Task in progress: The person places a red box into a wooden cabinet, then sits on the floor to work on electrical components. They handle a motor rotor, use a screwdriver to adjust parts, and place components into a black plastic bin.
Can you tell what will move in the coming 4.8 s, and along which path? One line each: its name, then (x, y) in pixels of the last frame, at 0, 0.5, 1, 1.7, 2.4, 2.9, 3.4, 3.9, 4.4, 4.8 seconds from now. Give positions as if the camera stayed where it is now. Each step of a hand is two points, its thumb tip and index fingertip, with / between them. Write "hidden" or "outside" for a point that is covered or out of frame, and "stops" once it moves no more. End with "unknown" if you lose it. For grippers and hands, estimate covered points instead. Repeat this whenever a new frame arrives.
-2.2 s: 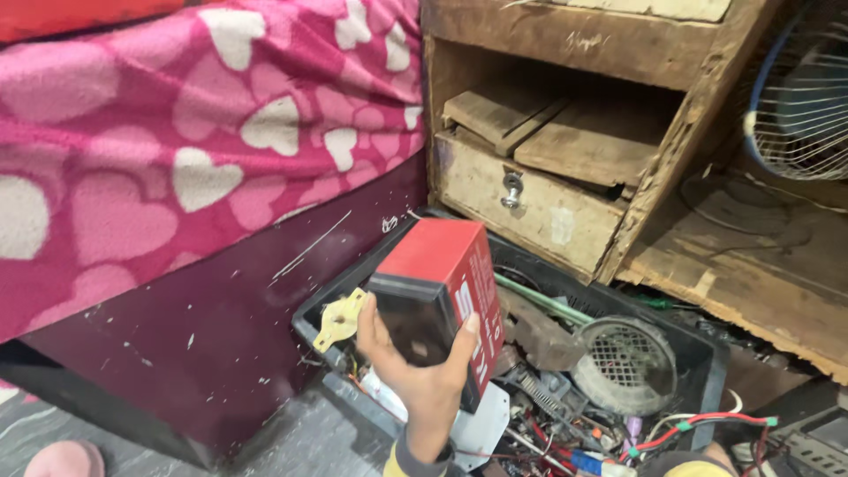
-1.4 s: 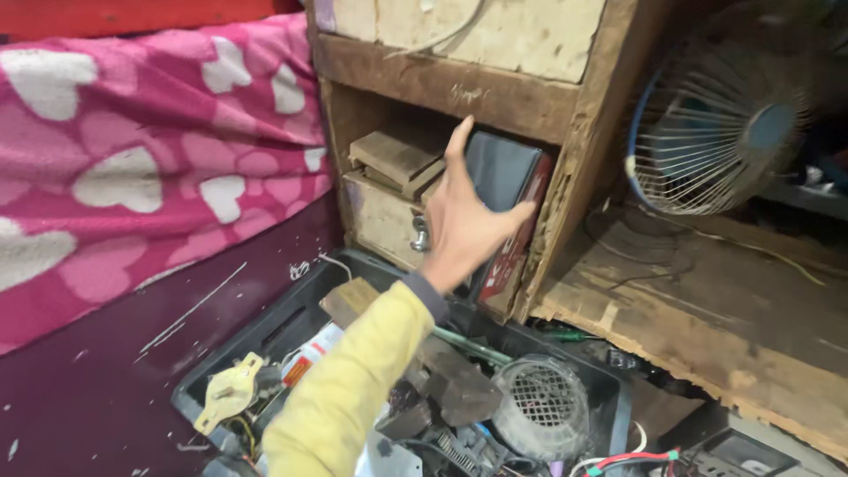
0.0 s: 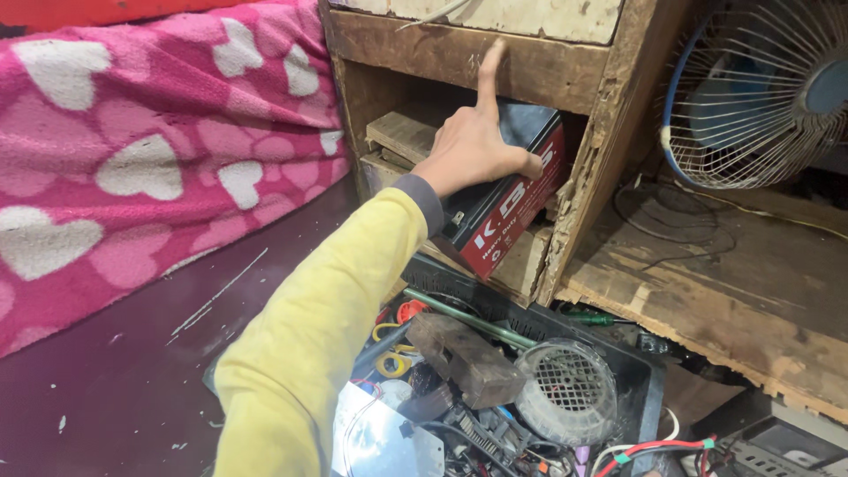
red and black battery: (506, 196) (508, 199) (504, 193) (494, 191) (507, 179) (502, 178) (506, 180) (493, 171) (497, 163) (503, 154)
left hand: (533, 169)/(487, 34) (530, 168)/(484, 30) (529, 165)/(484, 25) (518, 166)/(479, 21) (539, 126)/(451, 1) (542, 127)/(456, 2) (554, 115)/(468, 3) (494, 127)/(461, 36) (435, 106)/(482, 112) (433, 91)/(488, 100)

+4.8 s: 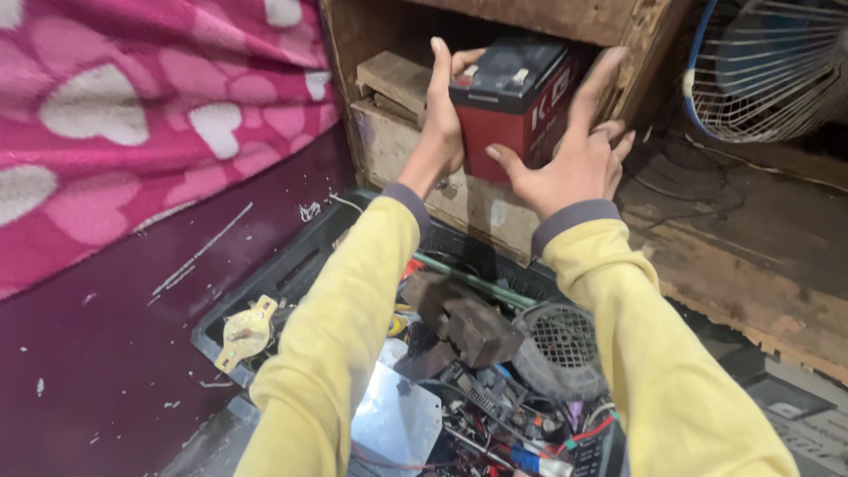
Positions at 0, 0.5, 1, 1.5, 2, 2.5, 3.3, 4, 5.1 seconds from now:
red and black battery: (511, 106) (548, 96) (549, 94) (547, 92) (551, 92) (552, 89) (554, 86) (551, 95) hidden
left hand: (435, 31)/(496, 43) outside/(536, 25) (539, 91)/(502, 44) (540, 97)/(487, 25) (541, 93)/(481, 30) (549, 94)/(484, 15) (549, 101)/(471, 25) (525, 65)/(456, 1) (236, 430)/(215, 411)
right hand: (492, 155)/(611, 70) (539, 126)/(638, 99) (546, 120)/(619, 116) (545, 120)/(612, 119) (555, 113)/(638, 87) (557, 109)/(634, 86) (578, 116)/(645, 82) (587, 122)/(644, 85) (433, 410)/(437, 364)

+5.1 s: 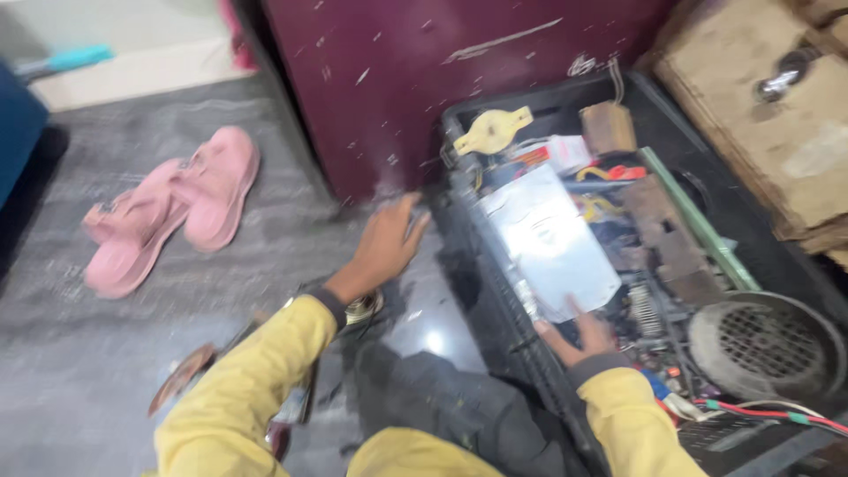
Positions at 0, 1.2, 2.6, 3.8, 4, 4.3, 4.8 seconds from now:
speaker in black frame: (360, 307) (360, 307) (360, 307) (360, 307) (363, 305) (364, 310) (387, 316)
left hand: (426, 224)/(418, 201) (290, 407)/(279, 363) (296, 369)/(277, 340) (361, 334)/(335, 299) (368, 329)/(355, 294) (356, 299)/(346, 260) (351, 302)/(346, 250)
right hand: (564, 321)/(589, 291) (574, 344)/(588, 287) (391, 339)/(391, 334) (423, 315)/(394, 306) (435, 314)/(401, 299) (423, 324)/(412, 322) (422, 332)/(416, 331)

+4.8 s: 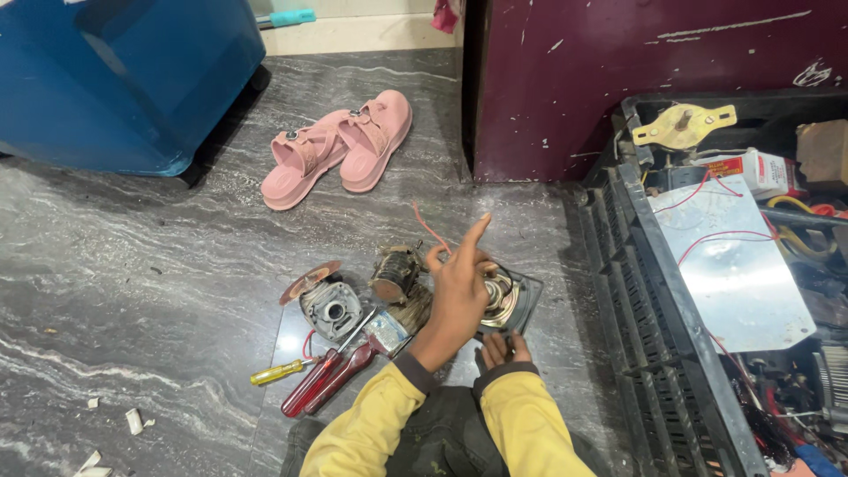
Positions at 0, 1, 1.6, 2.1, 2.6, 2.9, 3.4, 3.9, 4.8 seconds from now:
speaker in black frame: (501, 298) (516, 295) (510, 286) (488, 276) (558, 228) (748, 219) (784, 232) stops
short rusty motor rotor: (394, 274) (394, 274) (394, 274) (394, 274) (394, 274) (394, 274) (394, 274) (394, 274) (416, 268)
left hand: (474, 272)/(487, 218) (470, 295)/(490, 248) (485, 311)/(520, 281) (465, 291)/(503, 262) (513, 244)/(539, 193) (657, 226)/(740, 169) (721, 231)/(836, 192) (558, 259)/(512, 190) (417, 252)/(390, 259)
right hand: (520, 331)/(511, 329) (523, 331)/(516, 322) (514, 332)/(511, 321) (505, 329)/(496, 317) (546, 327)/(498, 303) (559, 339)/(522, 312) (562, 336)/(528, 314) (572, 327)/(540, 297) (561, 317)/(537, 292)

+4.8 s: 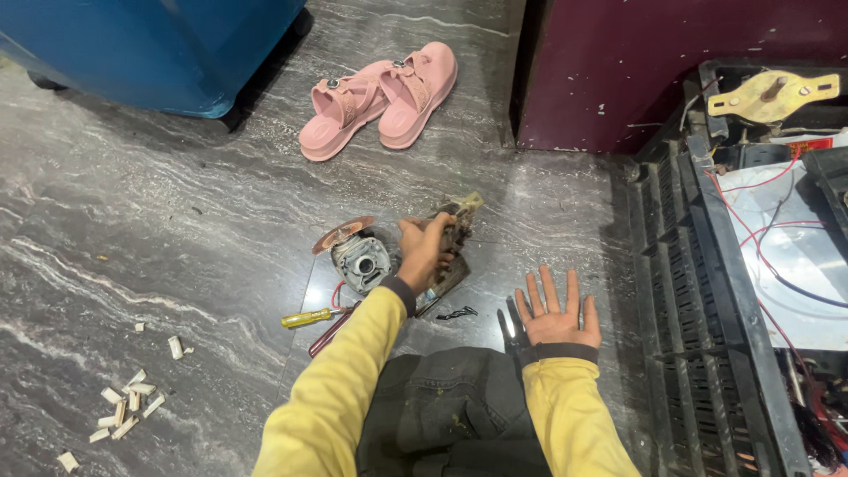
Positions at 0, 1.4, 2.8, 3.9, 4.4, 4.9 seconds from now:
speaker in black frame: (832, 196) (832, 196) (832, 196) outside stops
short rusty motor rotor: (448, 231) (527, 277) (725, 287) outside outside outside
long black rotary switch with brass bracket: (772, 97) (772, 97) (772, 97) (772, 97) (794, 109) outside
left hand: (451, 214)/(422, 219) (530, 309)/(499, 252) (705, 341)/(663, 243) (782, 349)/outside (774, 155)/(817, 58) (841, 81)/outside
right hand: (593, 295)/(571, 268) (565, 304)/(554, 287) (668, 322)/(753, 315) (806, 378)/(846, 366) (731, 338)/(750, 363) (723, 335)/(750, 356)

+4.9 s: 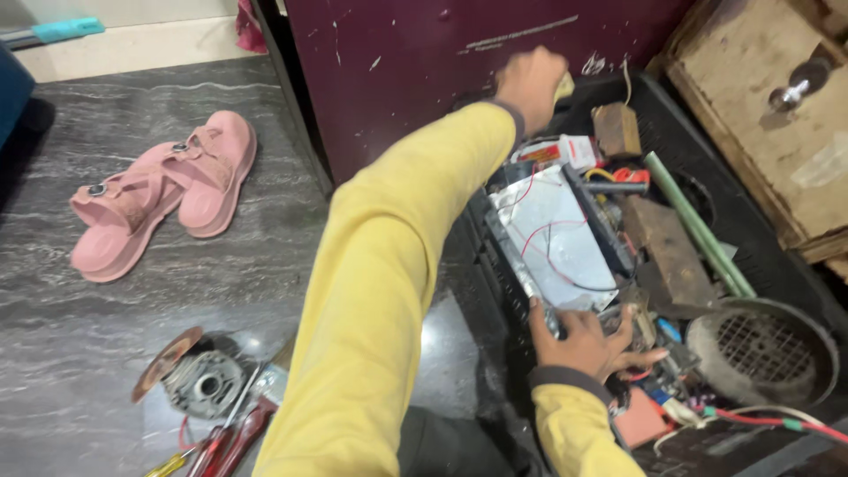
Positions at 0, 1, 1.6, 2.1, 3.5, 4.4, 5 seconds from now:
long black rotary switch with brass bracket: (559, 93) (384, 296) (393, 301) (402, 300) (389, 300) (382, 319) (392, 308)
left hand: (538, 101)/(563, 74) (373, 295)/(350, 275) (332, 311)/(333, 296) (325, 311)/(323, 271) (373, 321)/(363, 312) (340, 316)/(336, 313) (376, 325)/(375, 318)
right hand: (539, 305)/(562, 313) (550, 312)/(568, 303) (523, 327)/(528, 286) (440, 317)/(464, 287) (389, 319)/(421, 318) (411, 312)/(404, 333) (419, 302)/(423, 292)

